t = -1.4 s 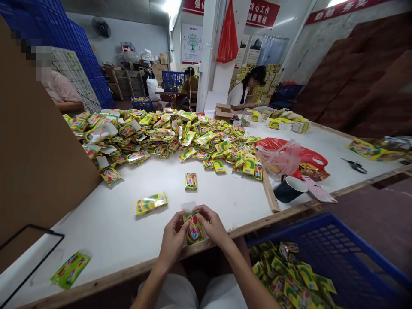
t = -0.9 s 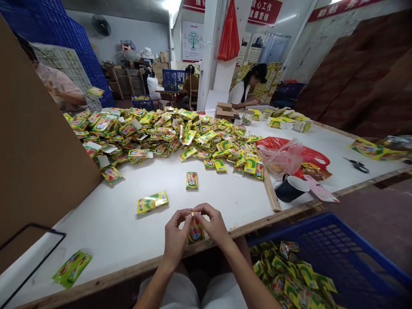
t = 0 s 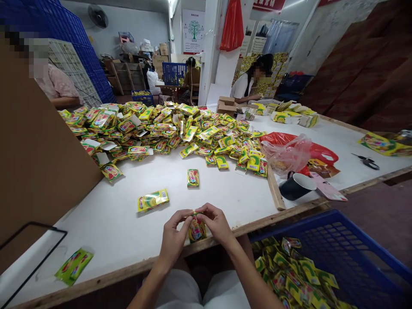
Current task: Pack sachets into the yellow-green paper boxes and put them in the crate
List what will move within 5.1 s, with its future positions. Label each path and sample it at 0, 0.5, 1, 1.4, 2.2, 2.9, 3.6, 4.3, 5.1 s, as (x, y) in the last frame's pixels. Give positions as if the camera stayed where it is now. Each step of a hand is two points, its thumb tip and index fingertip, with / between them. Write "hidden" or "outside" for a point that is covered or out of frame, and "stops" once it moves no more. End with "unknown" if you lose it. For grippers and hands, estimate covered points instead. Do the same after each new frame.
yellow-green paper box: (153, 200) (176, 211) (191, 225) (189, 230) (188, 233) hidden hidden hidden hidden
yellow-green paper box: (193, 178) (193, 178) (193, 178) (193, 178) (193, 178) (192, 176) (188, 230) (189, 230) hidden
left hand: (194, 220)/(196, 215) (174, 217)/(175, 209) (188, 222)/(185, 211) (183, 220)/(183, 212) (185, 218)/(186, 216) (182, 217)/(182, 216) (185, 223)/(184, 213) (185, 215)/(184, 212) (187, 217)/(186, 215)
right hand: (195, 213)/(193, 214) (232, 219)/(228, 212) (198, 218)/(199, 208) (190, 211)/(189, 211) (186, 212)/(185, 215) (186, 180)/(199, 170) (191, 213)/(192, 207) (187, 208)/(188, 210) (229, 187)/(230, 185)

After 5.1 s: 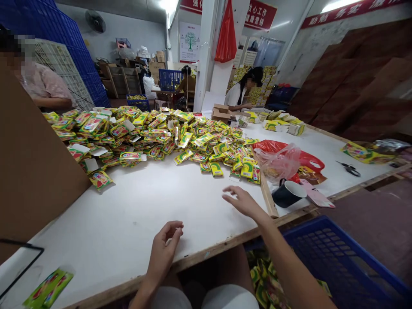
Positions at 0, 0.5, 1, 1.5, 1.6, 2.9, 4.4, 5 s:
yellow-green paper box: (217, 170) (202, 190) (183, 236) (184, 241) (184, 241) (183, 245) hidden hidden
yellow-green paper box: hidden hidden hidden hidden hidden hidden (185, 192) (176, 243)
left hand: (180, 228)/(179, 226) (176, 224)/(170, 216) (178, 231)/(171, 217) (179, 234)/(176, 221) (178, 233)/(171, 217) (181, 247)/(184, 231) (176, 225)/(171, 219) (171, 239)/(173, 230)
right hand: (224, 195)/(225, 192) (206, 189)/(204, 188) (184, 225)/(186, 218) (187, 217)/(185, 220) (187, 216)/(185, 214) (197, 256)/(191, 265) (185, 197)/(184, 191) (182, 229)/(180, 222)

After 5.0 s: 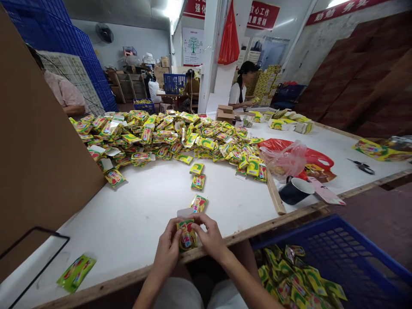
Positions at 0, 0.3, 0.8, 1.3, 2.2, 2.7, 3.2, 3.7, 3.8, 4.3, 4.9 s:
yellow-green paper box: (187, 233) (185, 235) (186, 235) (186, 235) (185, 235) (209, 232) hidden hidden hidden hidden hidden
yellow-green paper box: (198, 207) (198, 207) (198, 207) (198, 207) (198, 207) (198, 207) (198, 207) (197, 213) (195, 220) (189, 234) (188, 235)
left hand: (183, 229)/(184, 222) (181, 225)/(177, 215) (182, 219)/(182, 217) (183, 217)/(182, 218) (184, 226)/(182, 221) (182, 227)/(177, 213) (191, 228)/(191, 216) (191, 226)/(185, 215) (188, 225)/(180, 211) (186, 224)/(184, 217) (185, 222)/(185, 220)
right hand: (192, 221)/(189, 216) (188, 214)/(186, 213) (185, 212)/(185, 216) (186, 216)/(186, 217) (188, 217)/(186, 220) (217, 212)/(208, 217) (219, 210)/(218, 207) (203, 204)/(203, 205) (199, 209)/(200, 206) (193, 212)/(191, 213) (189, 216)/(188, 217)

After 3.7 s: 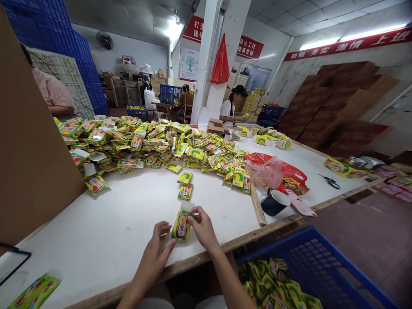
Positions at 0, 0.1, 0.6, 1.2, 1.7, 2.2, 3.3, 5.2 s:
yellow-green paper box: (182, 224) (178, 230) (171, 245) (170, 246) (170, 244) (170, 244) hidden (173, 241)
left hand: (174, 238)/(169, 225) (171, 236)/(164, 222) (168, 235)/(168, 228) (167, 233)/(168, 231) (168, 228)/(168, 227) (169, 229)/(170, 230) (179, 236)/(187, 236) unknown
right hand: (187, 214)/(189, 215) (183, 219)/(185, 217) (177, 222)/(175, 224) (173, 226)/(172, 229) (172, 220)/(172, 228) (171, 224)/(172, 230) unknown

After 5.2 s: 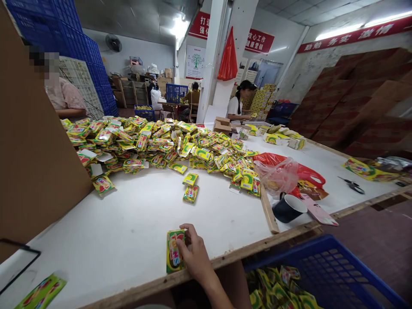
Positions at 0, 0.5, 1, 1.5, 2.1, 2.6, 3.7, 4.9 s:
yellow-green paper box: (191, 194) (191, 194) (191, 194) (182, 192) (190, 200) stops
yellow-green paper box: (191, 179) (191, 179) (191, 179) (186, 179) (172, 201) (181, 225) (188, 242) (191, 241)
right hand: (177, 237)/(178, 230) (183, 235)/(184, 228) (273, 235)/(275, 233) (177, 186)/(185, 176) (176, 204)/(178, 202) (187, 214)/(193, 210) (193, 218)/(190, 221) (197, 220)/(196, 226)

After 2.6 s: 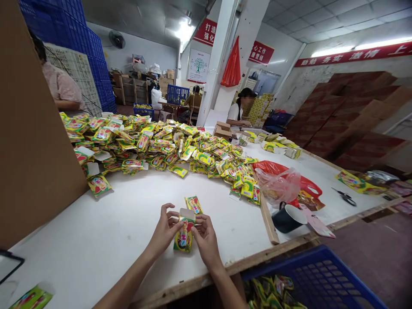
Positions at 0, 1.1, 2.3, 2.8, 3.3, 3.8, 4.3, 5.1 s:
yellow-green paper box: (184, 234) (192, 254) (195, 252) (196, 250) (195, 253) (195, 253) (194, 254) (193, 258)
left hand: (184, 221)/(176, 209) (192, 233)/(190, 237) (197, 239)/(195, 236) (196, 236)/(195, 229) (194, 229)/(193, 236) (195, 237)/(193, 236) (196, 234)/(195, 233) (194, 237)/(192, 237)
right hand: (192, 223)/(195, 217) (198, 228)/(191, 229) (202, 230)/(198, 234) (200, 226)/(197, 231) (195, 227)/(195, 233) (198, 229)/(196, 233) (198, 226)/(199, 231) (196, 229)/(196, 233)

